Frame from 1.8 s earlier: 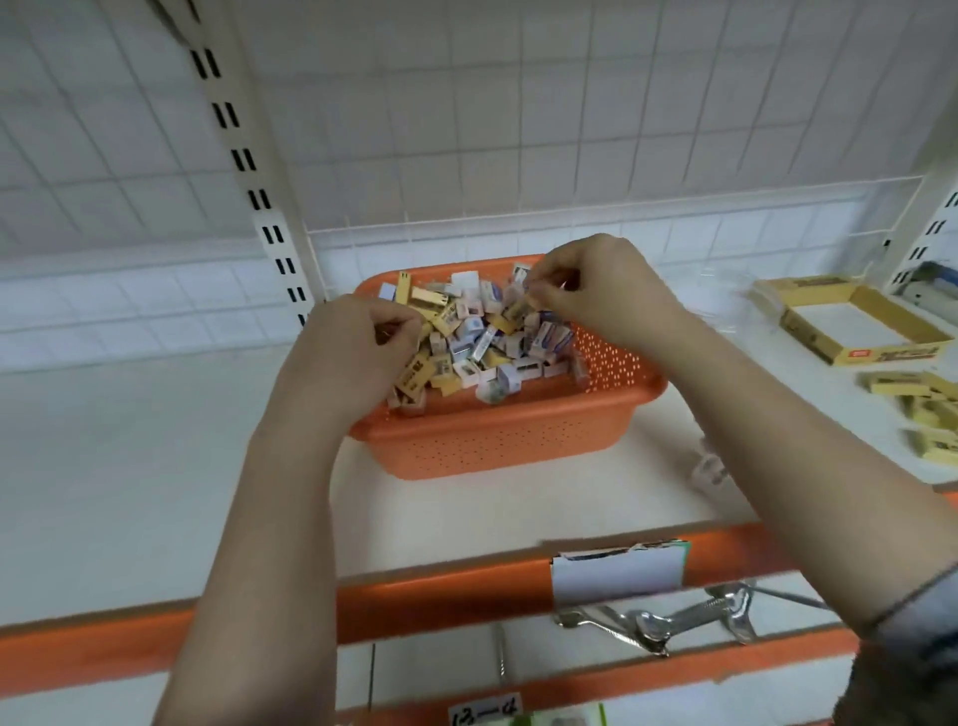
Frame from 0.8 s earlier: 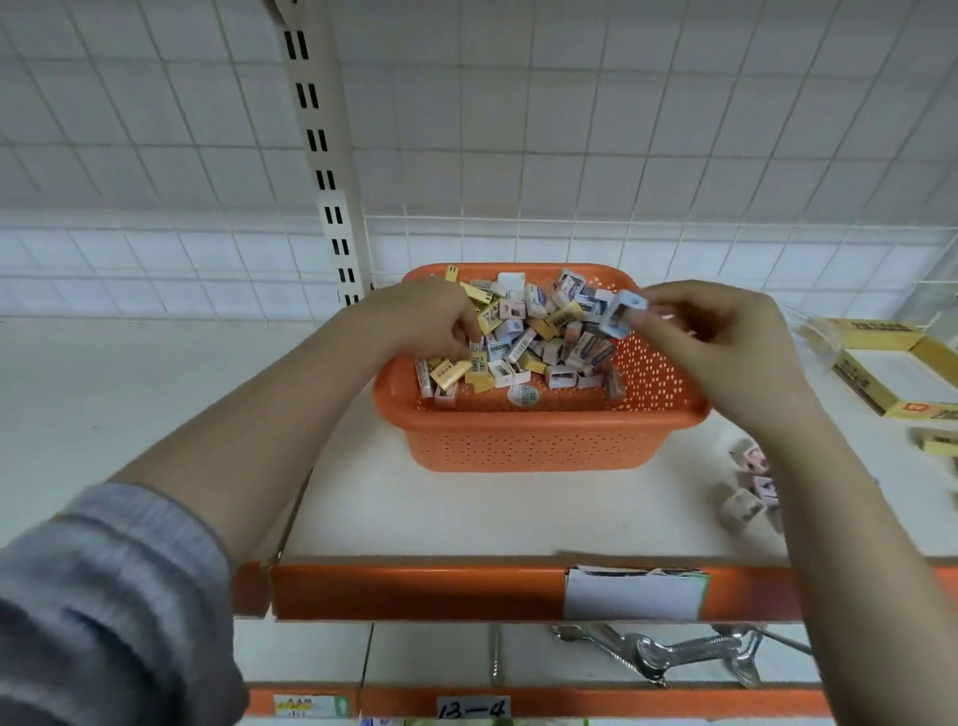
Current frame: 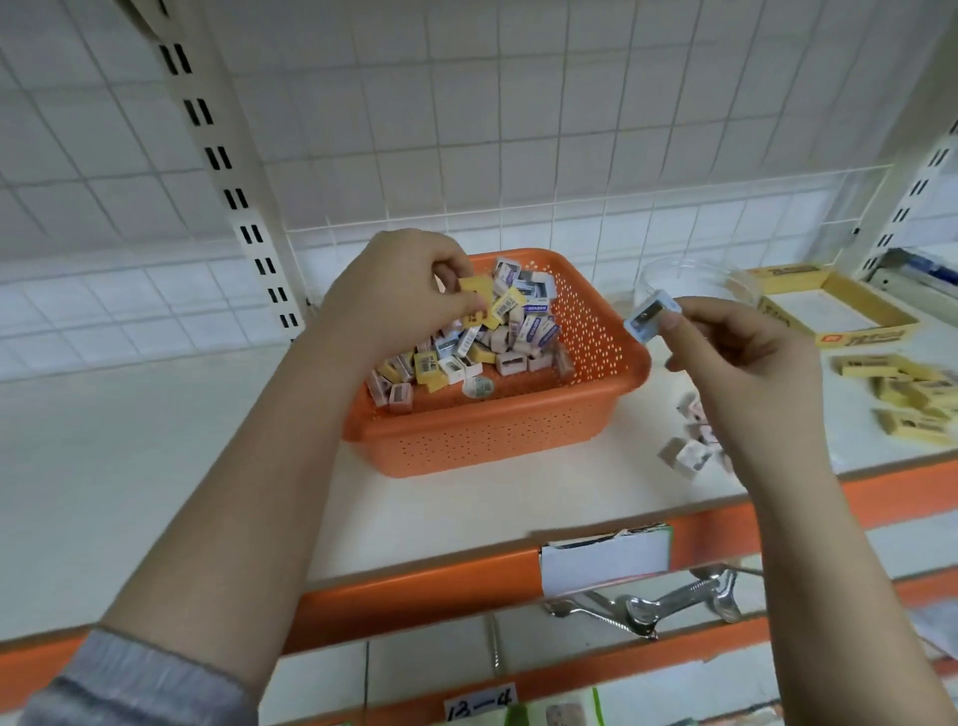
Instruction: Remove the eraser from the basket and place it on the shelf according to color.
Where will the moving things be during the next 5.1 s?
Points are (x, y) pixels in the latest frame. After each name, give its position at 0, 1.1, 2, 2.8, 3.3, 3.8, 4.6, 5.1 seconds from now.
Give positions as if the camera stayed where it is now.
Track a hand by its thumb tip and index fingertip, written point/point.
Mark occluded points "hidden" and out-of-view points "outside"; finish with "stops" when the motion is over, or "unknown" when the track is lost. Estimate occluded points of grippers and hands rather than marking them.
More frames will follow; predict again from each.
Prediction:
light blue eraser: (651, 316) (830, 441) (830, 441) hidden hidden hidden hidden hidden
yellow eraser: (477, 290) (832, 366) hidden hidden hidden hidden hidden hidden
white eraser with blue stripe: hidden hidden hidden hidden hidden hidden (654, 328) (667, 368)
left hand: (491, 298)/(476, 281) (828, 349)/(818, 344) outside (582, 301)/(587, 323) (395, 332)/(408, 332) (390, 331)/(408, 349) (525, 311)/(507, 318) (548, 337)/(521, 326)
right hand: (666, 311)/(665, 306) (900, 395)/(892, 413) outside (788, 372)/(766, 374) (525, 297)/(521, 289) (510, 311)/(489, 301) (671, 340)/(670, 349) (686, 381)/(683, 388)

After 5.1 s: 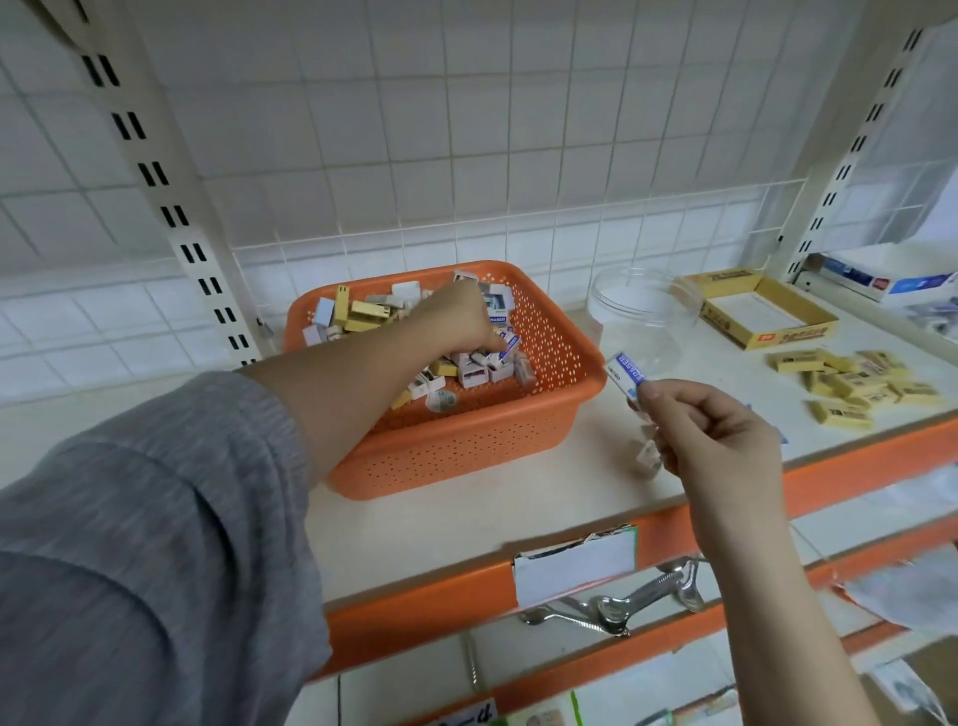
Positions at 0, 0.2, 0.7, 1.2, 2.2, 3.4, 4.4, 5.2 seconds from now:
white eraser with blue stripe: (626, 374) (625, 377) (794, 376) outside hidden hidden hidden hidden
white eraser with blue stripe: hidden hidden (636, 311) (953, 361) hidden hidden hidden hidden
white eraser with blue stripe: hidden hidden hidden hidden hidden hidden (503, 314) (582, 344)
left hand: (510, 348)/(483, 338) (494, 304)/(476, 307) (642, 319)/(632, 328) outside/(947, 357) outside (410, 332)/(429, 335) (388, 351)/(402, 343) (440, 311)/(445, 287)
right hand: (643, 386)/(641, 393) (641, 386)/(639, 393) (816, 386)/(809, 388) outside outside (609, 323)/(594, 328) (498, 323)/(494, 305) (571, 352)/(586, 339)

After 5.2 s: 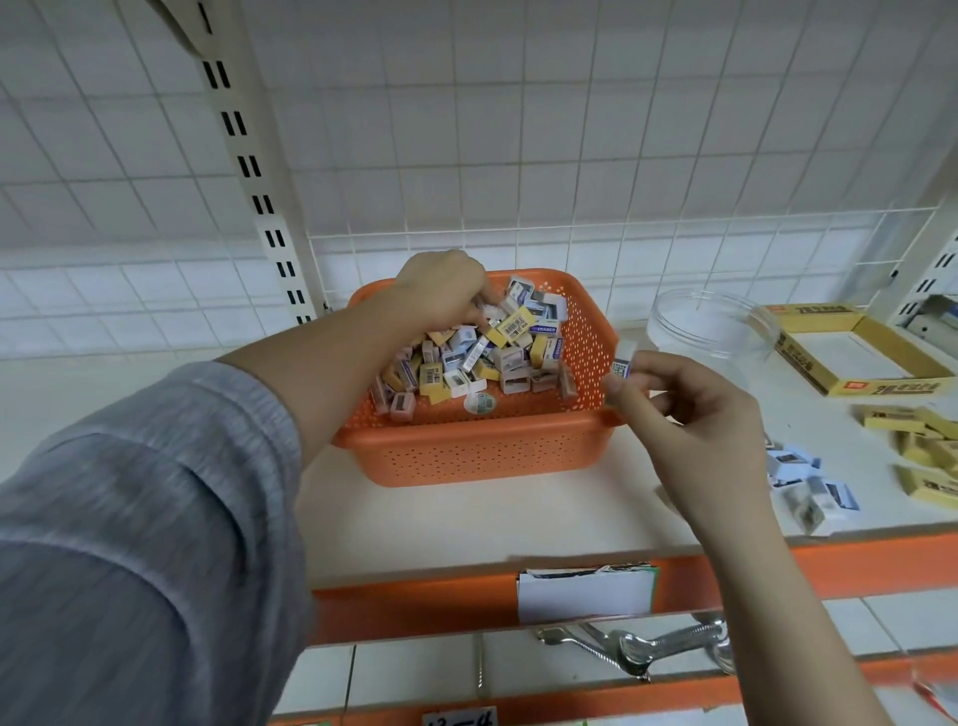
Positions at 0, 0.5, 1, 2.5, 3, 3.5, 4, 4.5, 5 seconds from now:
white eraser with blue stripe: (620, 367) (696, 359) outside hidden hidden hidden hidden hidden hidden
white eraser with blue stripe: (493, 311) (541, 281) (833, 378) hidden hidden hidden hidden hidden hidden
white eraser with blue stripe: hidden hidden hidden hidden hidden hidden hidden (547, 280) (625, 387)
left hand: (491, 314)/(500, 291) (546, 278)/(550, 277) (830, 372)/(855, 377) outside (944, 337)/(949, 333) (432, 342)/(449, 332) (442, 365)/(455, 353) (448, 331)/(464, 328) (534, 296)/(498, 305)
right hand: (607, 374)/(624, 362) (688, 370)/(695, 357) outside outside outside (643, 351)/(628, 355) (544, 290)/(548, 282) (552, 274)/(571, 280) (635, 400)/(625, 389)

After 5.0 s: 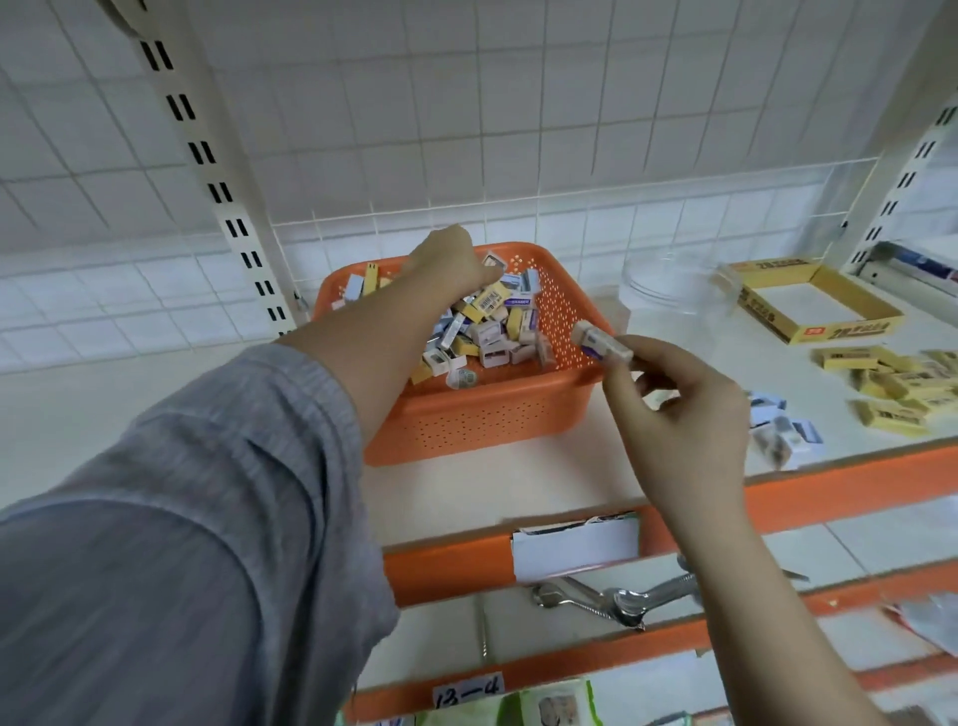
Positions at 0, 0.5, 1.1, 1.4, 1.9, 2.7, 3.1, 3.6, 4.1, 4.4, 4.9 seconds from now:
white eraser with blue stripe: (599, 343) (633, 322) outside outside outside hidden hidden hidden hidden hidden hidden
white eraser with blue stripe: (493, 265) (489, 234) (786, 309) outside outside hidden hidden hidden hidden hidden hidden
left hand: (505, 269)/(471, 281) (492, 234)/(477, 238) (787, 311)/(761, 302) outside outside outside (899, 264)/(885, 288) (492, 305)/(500, 311) (419, 331)/(433, 336) (414, 336)/(431, 337) (491, 327)/(497, 328)
right hand: (609, 355)/(599, 345) (642, 329)/(630, 326) outside outside outside outside outside (655, 344)/(644, 349) (518, 305)/(529, 297) (528, 292)/(530, 287) (576, 261)/(586, 261)

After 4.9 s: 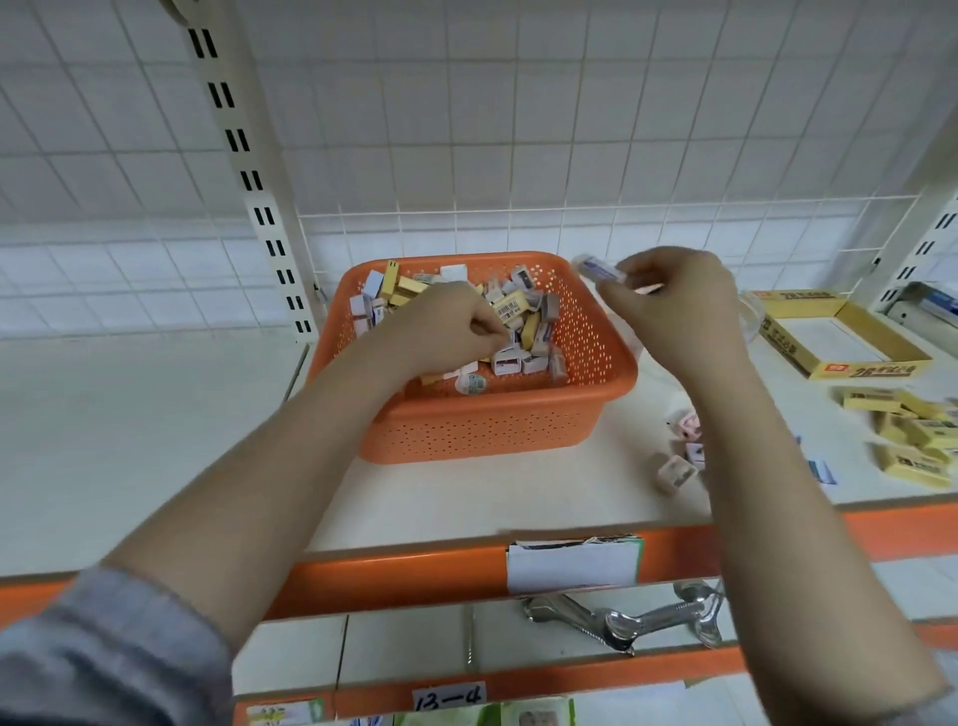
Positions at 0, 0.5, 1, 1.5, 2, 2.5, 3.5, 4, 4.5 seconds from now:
white eraser with blue stripe: (597, 271) (687, 319) (683, 316) (841, 341) outside outside hidden hidden hidden
white eraser with blue stripe: (557, 365) (559, 371) (546, 345) (666, 286) outside outside hidden hidden hidden
left hand: (505, 335)/(511, 336) (562, 366)/(548, 361) (560, 333)/(541, 343) (680, 301)/(678, 298) outside outside outside (771, 317)/(752, 343) (448, 315)/(460, 336)
right hand: (598, 276)/(607, 277) (695, 337)/(698, 333) (691, 330)/(701, 329) (845, 353)/(854, 350) outside outside outside outside (634, 360)/(621, 380)

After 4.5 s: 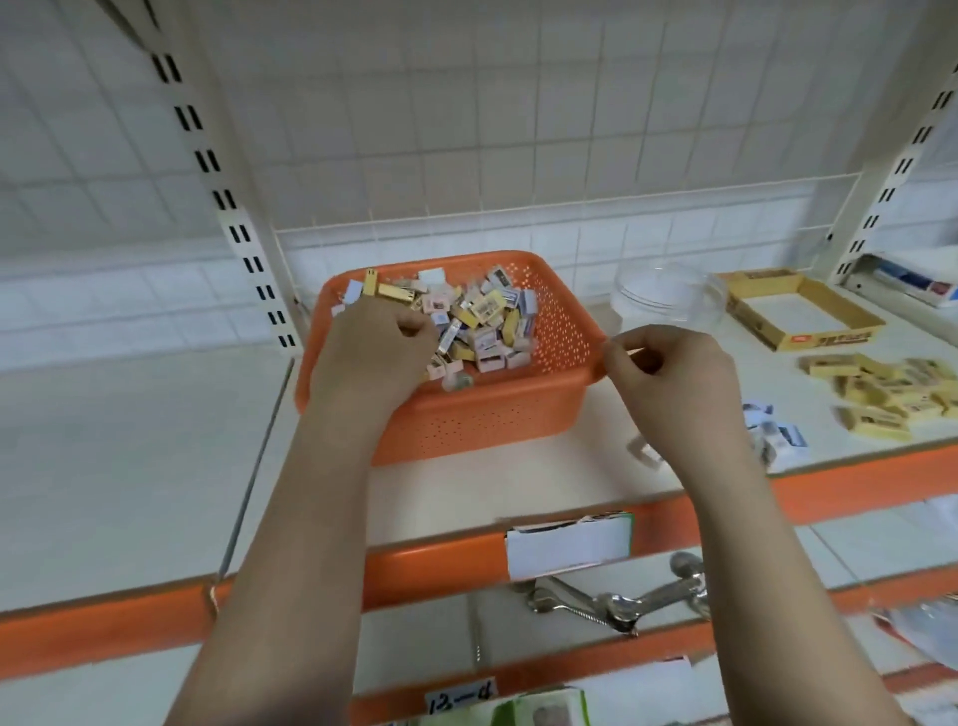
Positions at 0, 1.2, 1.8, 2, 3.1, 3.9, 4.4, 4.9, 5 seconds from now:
yellow eraser: (486, 307) (512, 278) (530, 317) (559, 324) (926, 344) outside hidden hidden hidden
yellow eraser: (370, 283) (371, 277) (384, 255) (418, 273) (878, 384) hidden hidden hidden hidden
left hand: (432, 315)/(445, 335) (378, 293)/(372, 263) (399, 269)/(393, 221) (423, 288)/(432, 233) (897, 383)/(885, 369) (846, 369)/(834, 368) (664, 314)/(682, 306) (364, 319)/(382, 315) (346, 321)/(364, 314)
right hand: (612, 345)/(601, 365) (500, 284)/(515, 283) (523, 328)/(539, 326) (549, 329)/(567, 334) (915, 332)/(916, 339) outside (876, 366)/(860, 372) (576, 351)/(560, 353) (537, 318)/(522, 315)

